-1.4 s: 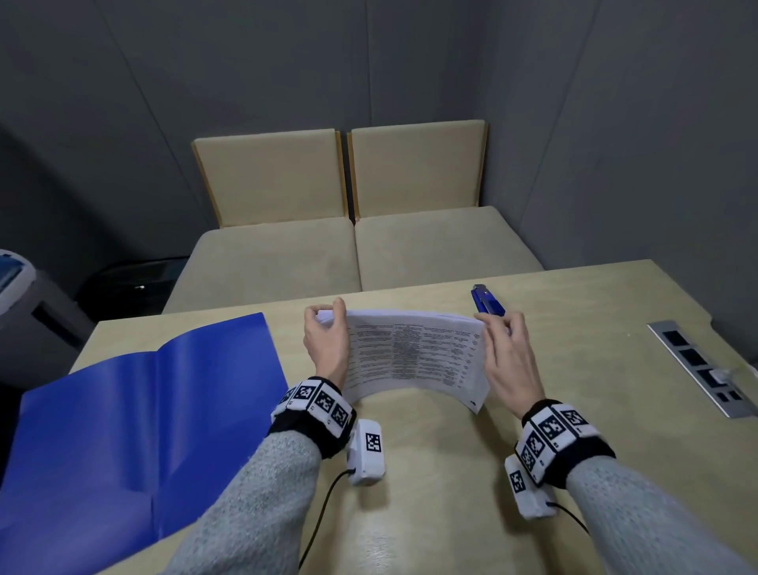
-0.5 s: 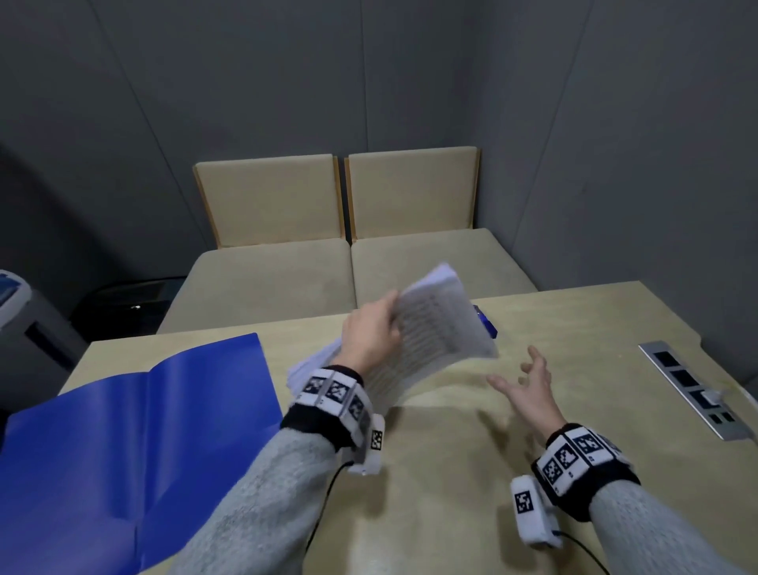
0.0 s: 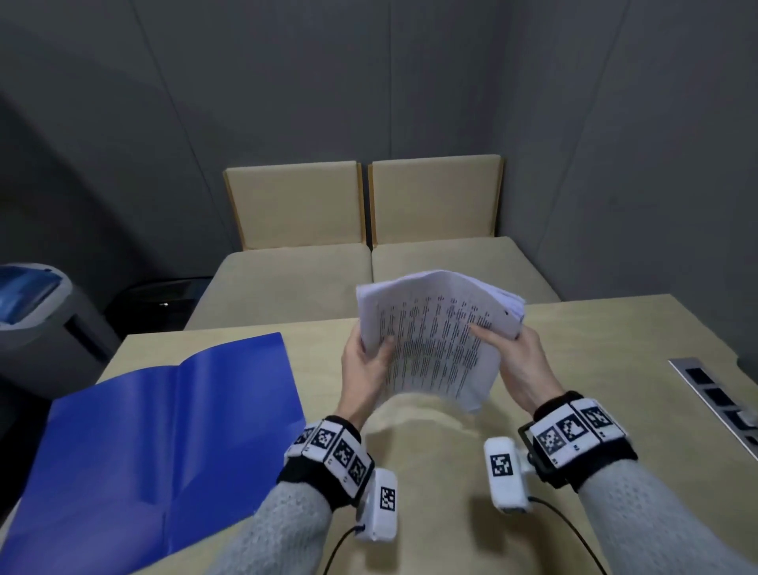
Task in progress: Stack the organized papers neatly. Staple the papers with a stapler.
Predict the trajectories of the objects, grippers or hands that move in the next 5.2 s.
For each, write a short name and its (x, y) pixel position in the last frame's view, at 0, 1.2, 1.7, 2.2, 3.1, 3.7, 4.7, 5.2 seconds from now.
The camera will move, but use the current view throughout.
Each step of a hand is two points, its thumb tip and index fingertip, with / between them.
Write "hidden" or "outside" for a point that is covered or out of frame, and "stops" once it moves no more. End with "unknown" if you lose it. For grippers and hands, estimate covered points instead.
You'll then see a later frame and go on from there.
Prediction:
stack of printed white papers: (436, 338) (433, 356) (432, 355) (448, 458) (445, 462) (444, 454) (427, 445) (423, 455)
blue stapler: (502, 332) (502, 332) (502, 332) (502, 332) (502, 332) (491, 351) (415, 336) (408, 343)
left hand: (391, 340)/(387, 323) (383, 293)/(378, 307) (391, 331)/(389, 313) (396, 409)/(395, 398) (387, 397)/(381, 399) (388, 396)/(379, 398) (396, 378)/(396, 383) (398, 378)/(393, 385)
right hand: (472, 329)/(473, 315) (493, 322)/(487, 282) (476, 341)/(482, 320) (486, 406)/(477, 389) (512, 332)/(531, 330) (491, 358)/(506, 359) (406, 354)/(413, 357) (400, 351)/(417, 345)

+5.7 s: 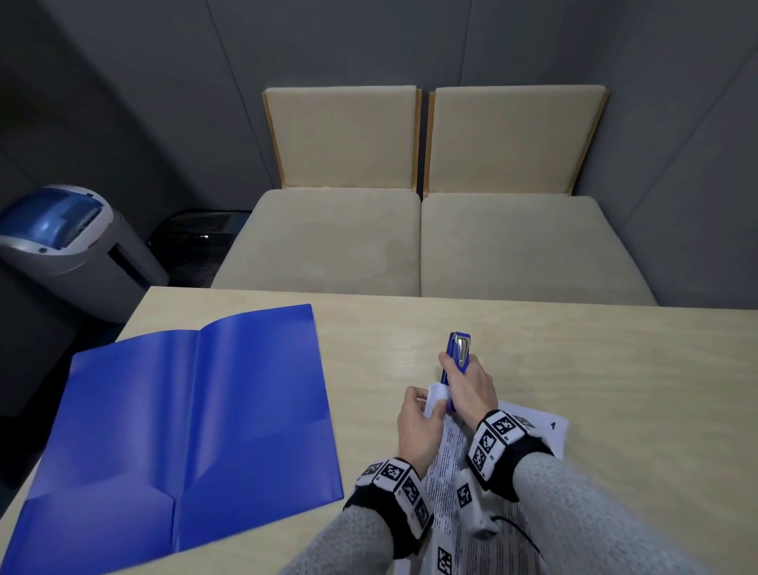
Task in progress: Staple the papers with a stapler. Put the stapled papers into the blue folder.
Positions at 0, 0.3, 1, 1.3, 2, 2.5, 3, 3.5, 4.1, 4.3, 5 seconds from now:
stack of printed white papers: (464, 504) (465, 508) (471, 520) (471, 524) (478, 521) (473, 525) (477, 528) (494, 517) (471, 501) (425, 476) (465, 456)
blue stapler: (457, 358) (458, 358) (440, 361) (440, 357) (444, 352) (443, 351) (443, 362) (581, 390) (613, 465) stops
left hand: (443, 397)/(433, 398) (443, 403)/(434, 398) (430, 413)/(423, 413) (429, 413)/(424, 413) (453, 407)/(440, 391) (446, 396)/(434, 388) (442, 434)/(427, 397) (427, 412)/(425, 416) (402, 405)/(381, 387) (355, 386)/(338, 372) (299, 470)/(282, 431)
right hand: (444, 353)/(452, 370) (445, 354)/(454, 369) (428, 351)/(433, 371) (429, 348)/(433, 367) (431, 345)/(437, 363) (430, 342)/(435, 364) (433, 343)/(434, 363) (568, 374)/(588, 384) (502, 417)/(527, 396) (481, 450)/(469, 426) (527, 452)/(517, 425)

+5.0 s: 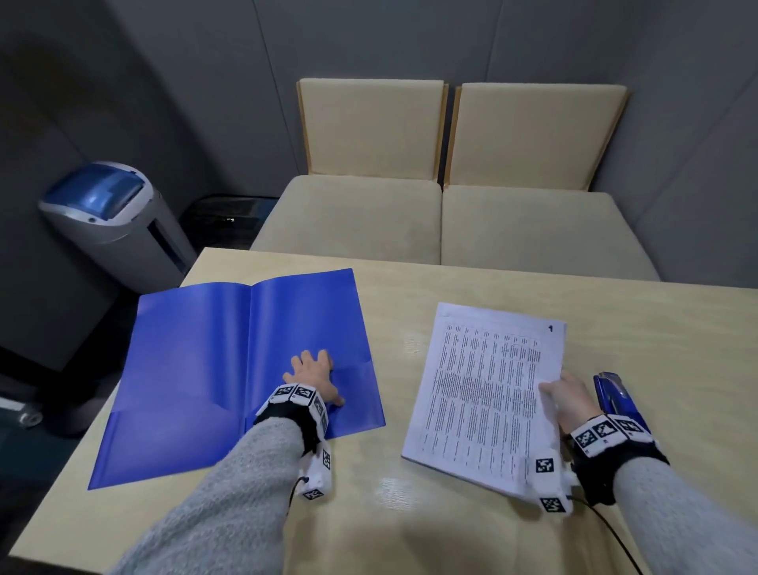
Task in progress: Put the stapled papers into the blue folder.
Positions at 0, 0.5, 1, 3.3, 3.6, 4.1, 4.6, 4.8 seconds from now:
stack of printed white papers: (488, 397) (503, 395) (500, 370) (472, 375) (473, 374) (473, 373) (478, 377) (478, 377)
blue pocket folder: (245, 370) (245, 370) (270, 378) (401, 397) (403, 396) stops
left hand: (343, 401)/(327, 369) (344, 401)/(313, 371) (342, 409)/(338, 380) (468, 425)/(468, 425) (469, 424)/(469, 424) (463, 417)/(465, 415) (301, 367)/(266, 361) (291, 383)/(272, 376)
right hand: (545, 392)/(536, 372) (556, 398)/(550, 389) (549, 383)/(545, 384) (523, 387)/(518, 385) unknown

